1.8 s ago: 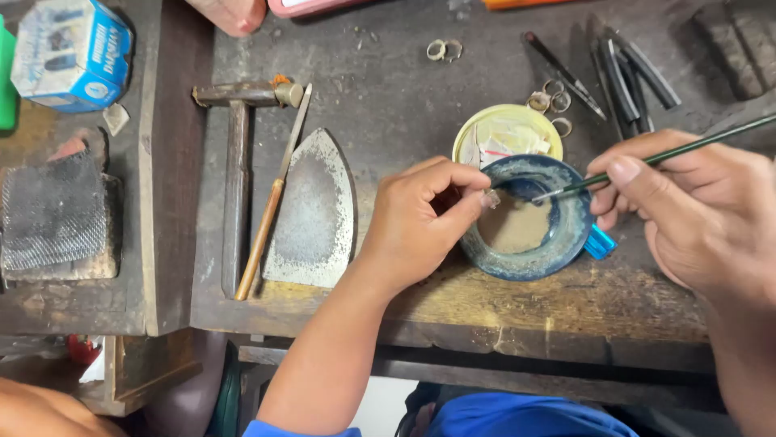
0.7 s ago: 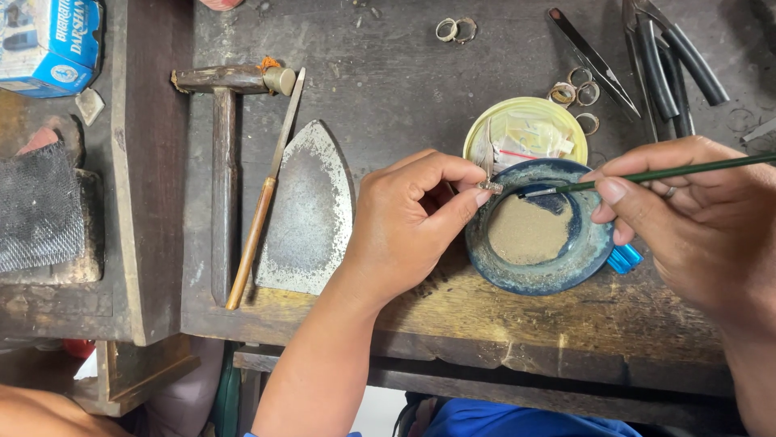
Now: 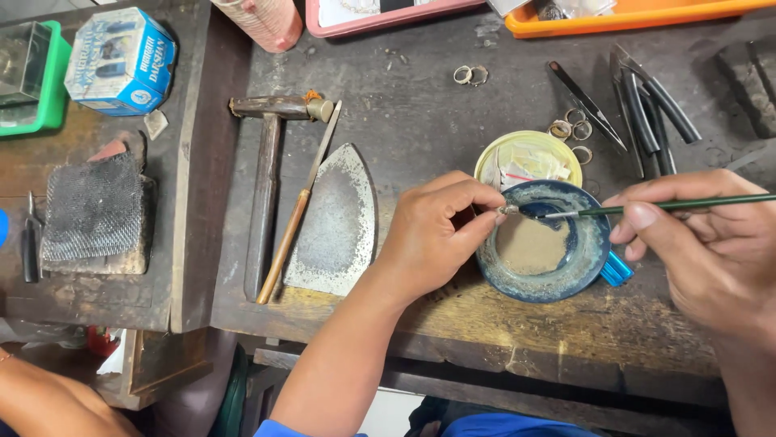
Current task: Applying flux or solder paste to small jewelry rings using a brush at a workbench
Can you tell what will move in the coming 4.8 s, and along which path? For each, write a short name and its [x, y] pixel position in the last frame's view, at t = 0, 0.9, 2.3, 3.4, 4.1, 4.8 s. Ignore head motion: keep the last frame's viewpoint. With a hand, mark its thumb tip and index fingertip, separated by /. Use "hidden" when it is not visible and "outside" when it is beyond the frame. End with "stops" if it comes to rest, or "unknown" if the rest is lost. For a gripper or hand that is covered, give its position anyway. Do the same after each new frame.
green-handled fine brush: [661, 206] [644, 204] [644, 250] [634, 253] [658, 231] [636, 201]
left hand: [498, 213]/[504, 207] [501, 209]/[502, 211] [512, 219]/[513, 212] [512, 220]/[514, 217] [510, 217]/[509, 214] [505, 212]/[506, 210]
right hand: [628, 200]/[621, 198] [592, 205]/[593, 198] [601, 241]/[611, 238] [606, 248]/[612, 238] [613, 235]/[611, 229] [599, 197]/[592, 199]

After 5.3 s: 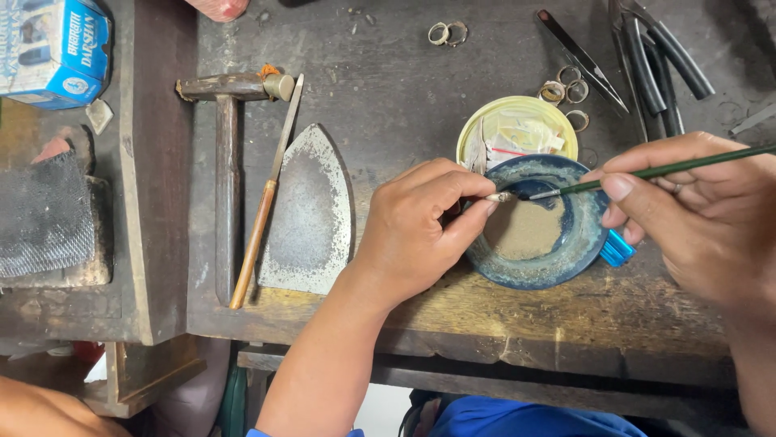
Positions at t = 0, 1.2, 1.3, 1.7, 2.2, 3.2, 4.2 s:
green-handled fine brush: [650, 172] [646, 237] [645, 240] [642, 252] [641, 256] [646, 260] [676, 177]
left hand: [488, 198]/[490, 196] [501, 206]/[494, 208] [501, 208]/[494, 209] [502, 210]/[492, 210] [507, 211]/[497, 211] [499, 205]/[498, 200] [494, 199]/[495, 198]
right hand: [608, 172]/[596, 172] [600, 224]/[607, 217] [602, 227]/[613, 219] [600, 237]/[602, 232] [594, 236]/[597, 228] [607, 246]/[610, 234] [619, 179]/[613, 180]

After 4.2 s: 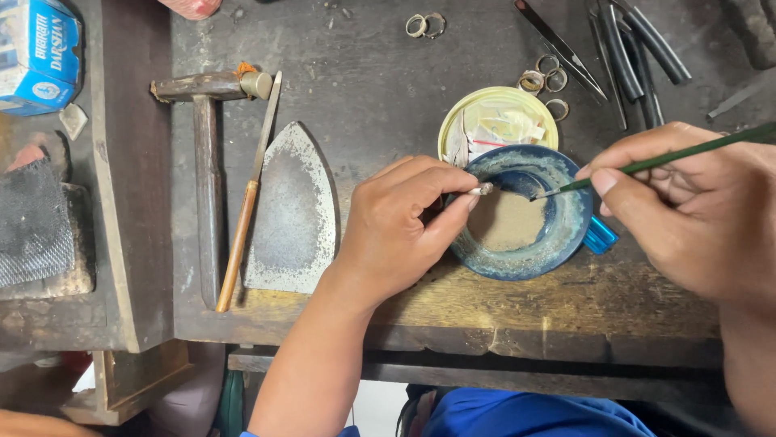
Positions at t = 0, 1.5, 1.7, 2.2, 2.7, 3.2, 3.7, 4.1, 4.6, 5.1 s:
green-handled fine brush: [652, 161] [623, 239] [622, 243] [625, 239] [621, 249] [616, 251] [619, 246] [640, 193] [645, 167] [644, 169]
small ornate silver ring: [483, 189] [483, 205] stops
right hand: [597, 166]/[591, 168] [577, 233]/[582, 222] [577, 238]/[578, 223] [582, 231]/[585, 219] [583, 243]/[581, 228] [572, 243]/[575, 232] [585, 239]/[582, 227] [576, 209]/[572, 218] [597, 169]/[595, 171] [596, 171]/[594, 170]

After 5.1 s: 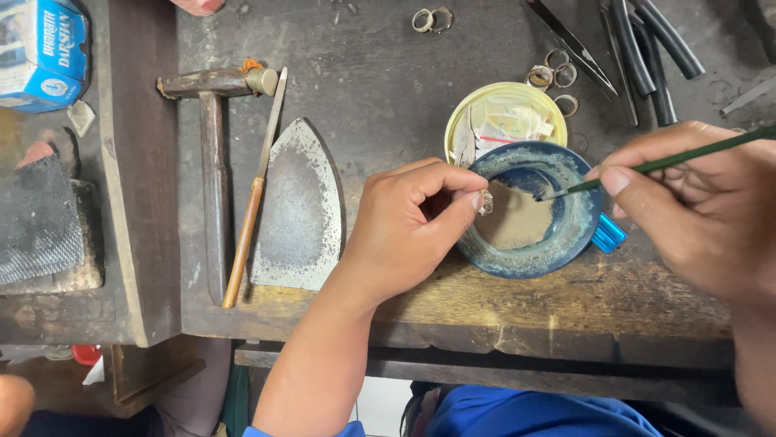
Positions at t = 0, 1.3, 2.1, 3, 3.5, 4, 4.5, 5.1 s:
green-handled fine brush: [655, 165] [635, 249] [663, 162] [643, 240] [639, 245] [636, 247] [649, 218] [649, 201]
right hand: [606, 167]/[604, 166] [593, 246]/[596, 231] [603, 168]/[604, 167] [599, 240]/[601, 220] [601, 242]/[600, 226] [593, 245]/[595, 225] [612, 221]/[608, 206] [591, 203]/[594, 206]

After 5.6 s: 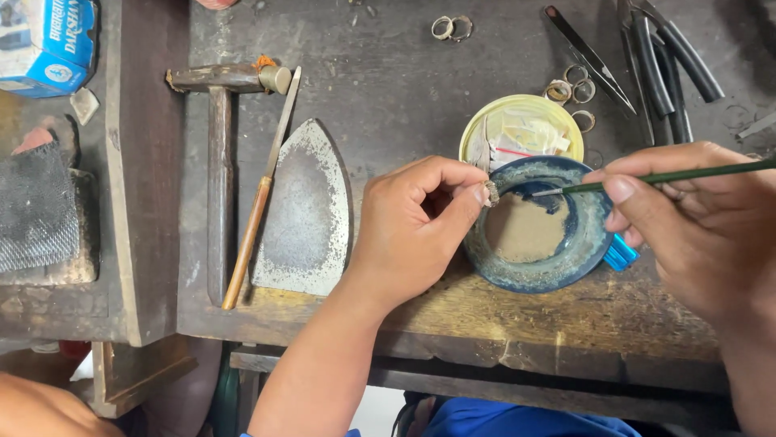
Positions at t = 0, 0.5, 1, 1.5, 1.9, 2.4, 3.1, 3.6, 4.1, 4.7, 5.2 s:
green-handled fine brush: [652, 178] [652, 184] [673, 191] [669, 244] [662, 248] [688, 187] [687, 176] [670, 242] [660, 255] [655, 257] [654, 261]
small ornate silver ring: [490, 194] [492, 196] [495, 202] [502, 204] [500, 205] [504, 209] [504, 210] [503, 216] stops
left hand: [479, 191]/[486, 189] [480, 193]/[487, 191] [486, 198]/[493, 197] [489, 199]/[498, 197] [492, 200]/[498, 197] [489, 210]/[491, 217] [497, 214]/[489, 221] [499, 219]/[492, 220] stops
right hand: [618, 174]/[597, 172] [610, 176]/[596, 178] [637, 184]/[626, 177] [624, 240]/[634, 225] [614, 236]/[613, 220] [646, 178]/[628, 180] [626, 180]/[624, 174] [640, 243]/[643, 225] [627, 252]/[628, 240] [625, 250]/[624, 237] [635, 260]/[625, 242]

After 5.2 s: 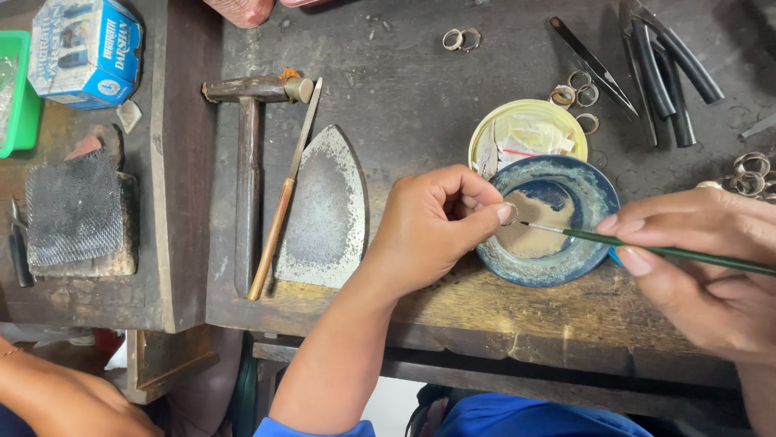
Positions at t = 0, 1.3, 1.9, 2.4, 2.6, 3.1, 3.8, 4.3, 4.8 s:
green-handled fine brush: [649, 249] [665, 204] [681, 176] [677, 185] [666, 225] [662, 240] [651, 246] stops
left hand: [508, 211]/[497, 214] [509, 210]/[512, 199] [505, 212]/[512, 202] [514, 215]/[516, 205] stops
right hand: [631, 249]/[621, 232] [651, 204]/[640, 194] [629, 175]/[626, 177] [649, 180]/[643, 176] [671, 223]/[652, 217] [637, 247]/[648, 229] [633, 249]/[638, 231] [641, 253]/[645, 230] [631, 245]/[630, 231]

